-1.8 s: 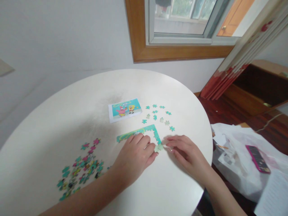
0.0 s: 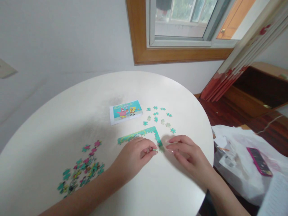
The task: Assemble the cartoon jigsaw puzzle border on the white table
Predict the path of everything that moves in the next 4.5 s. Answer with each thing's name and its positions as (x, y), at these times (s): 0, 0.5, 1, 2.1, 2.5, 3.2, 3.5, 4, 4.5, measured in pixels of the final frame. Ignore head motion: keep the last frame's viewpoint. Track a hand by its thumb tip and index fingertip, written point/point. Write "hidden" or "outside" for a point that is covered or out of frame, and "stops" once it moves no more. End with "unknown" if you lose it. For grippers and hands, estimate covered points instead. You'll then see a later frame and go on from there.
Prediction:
pale green puzzle piece: (156, 149) (158, 151) (166, 113) (168, 115) stops
pale green puzzle piece: (149, 118) (149, 118) (149, 118) (149, 118) (149, 118) (145, 115) stops
left hand: (154, 152)/(156, 152) (152, 150)/(158, 144) (150, 120)/(148, 115) (150, 119)/(148, 115) (149, 118)/(147, 115) (144, 117)/(143, 113) (145, 116)/(145, 116) stops
right hand: (174, 151)/(165, 150) (164, 144)/(165, 150) (165, 115)/(168, 119) (167, 115)/(171, 120) (167, 115)/(171, 120) (167, 115)/(170, 120) (167, 114)/(170, 120) (162, 113)/(161, 117) (142, 113)/(147, 117)

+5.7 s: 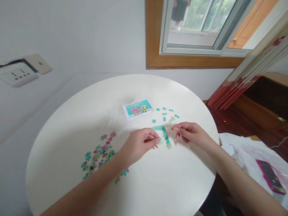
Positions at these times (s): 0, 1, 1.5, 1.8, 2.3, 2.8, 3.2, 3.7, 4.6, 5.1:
pale green puzzle piece: (159, 141) (166, 147) stops
left hand: (160, 141)/(158, 141) (163, 145)/(164, 143) (166, 167)/(169, 151) (164, 169)/(168, 150) (165, 171)/(168, 151) (162, 168)/(167, 151) (141, 150)/(152, 141) (128, 142)/(135, 133) stops
right hand: (173, 130)/(171, 132) (174, 147)/(171, 147) (175, 146)/(171, 147) (174, 146)/(171, 147) (175, 145)/(171, 147) (174, 146)/(171, 148) (174, 146)/(171, 148) (182, 127)/(177, 125) (189, 119)/(186, 118) (188, 120)/(185, 118)

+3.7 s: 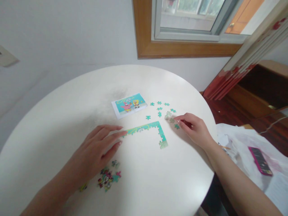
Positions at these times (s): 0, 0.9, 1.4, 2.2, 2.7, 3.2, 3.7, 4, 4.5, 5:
right hand: (179, 122)/(174, 121) (186, 114)/(183, 113) (186, 114)/(182, 113) (186, 115)/(182, 113) (185, 116)/(180, 113) (172, 114)/(168, 110) (174, 118)/(171, 116) (175, 120)/(172, 120) (176, 120)/(173, 119) (179, 116)/(176, 116)

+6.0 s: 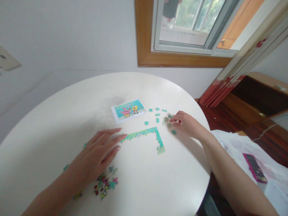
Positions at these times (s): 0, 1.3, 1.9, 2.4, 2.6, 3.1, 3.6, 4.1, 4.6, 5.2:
pale green puzzle piece: (170, 124) (168, 124) (157, 138) (155, 151) (153, 149) (150, 150) (155, 152) stops
left hand: (118, 148)/(126, 136) (118, 149)/(126, 137) (129, 151)/(140, 141) (158, 154)/(153, 150) (157, 157)/(152, 143) (148, 154)/(152, 149) (152, 156)/(155, 150) (153, 155)/(156, 150) (150, 157)/(153, 151) (150, 154)/(154, 152)
right hand: (175, 124)/(170, 124) (171, 126)/(173, 125) (160, 140)/(154, 140) (160, 151)/(151, 152) (158, 150)/(151, 146) (161, 136)/(163, 135) (164, 144)/(163, 143) (167, 145)/(164, 145) stops

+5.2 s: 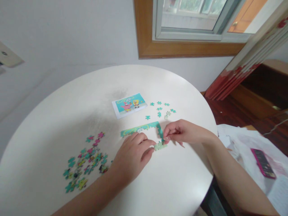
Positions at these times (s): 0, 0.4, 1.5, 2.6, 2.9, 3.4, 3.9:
pale green puzzle piece: (157, 147) (157, 146) (157, 147) (157, 146) (156, 145) (157, 143) (156, 141)
left hand: (151, 148)/(155, 147) (152, 149)/(156, 146) (153, 149)/(156, 145) (154, 149)/(156, 146) (154, 148)/(156, 146) (154, 142)/(155, 146) (152, 139)/(153, 144)
right hand: (168, 140)/(165, 141) (168, 140)/(165, 141) (165, 140)/(163, 141) (167, 140)/(164, 141) (167, 140)/(163, 142) (167, 140)/(164, 141) (161, 144)/(159, 142)

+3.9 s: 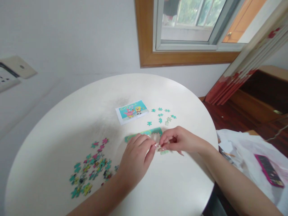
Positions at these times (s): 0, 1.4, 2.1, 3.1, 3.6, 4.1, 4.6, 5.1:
pale green puzzle piece: (158, 146) (172, 115) (168, 118) hidden hidden hidden hidden hidden
left hand: (154, 144)/(155, 149) (129, 131)/(133, 128) (107, 130)/(113, 126) (35, 171)/(44, 161) (39, 171)/(49, 161) (45, 167)/(53, 159) (46, 169)/(54, 161) (43, 169)/(52, 162)
right hand: (163, 149)/(161, 147) (175, 119)/(173, 118) (170, 125)/(167, 123) (183, 109)/(183, 109) stops

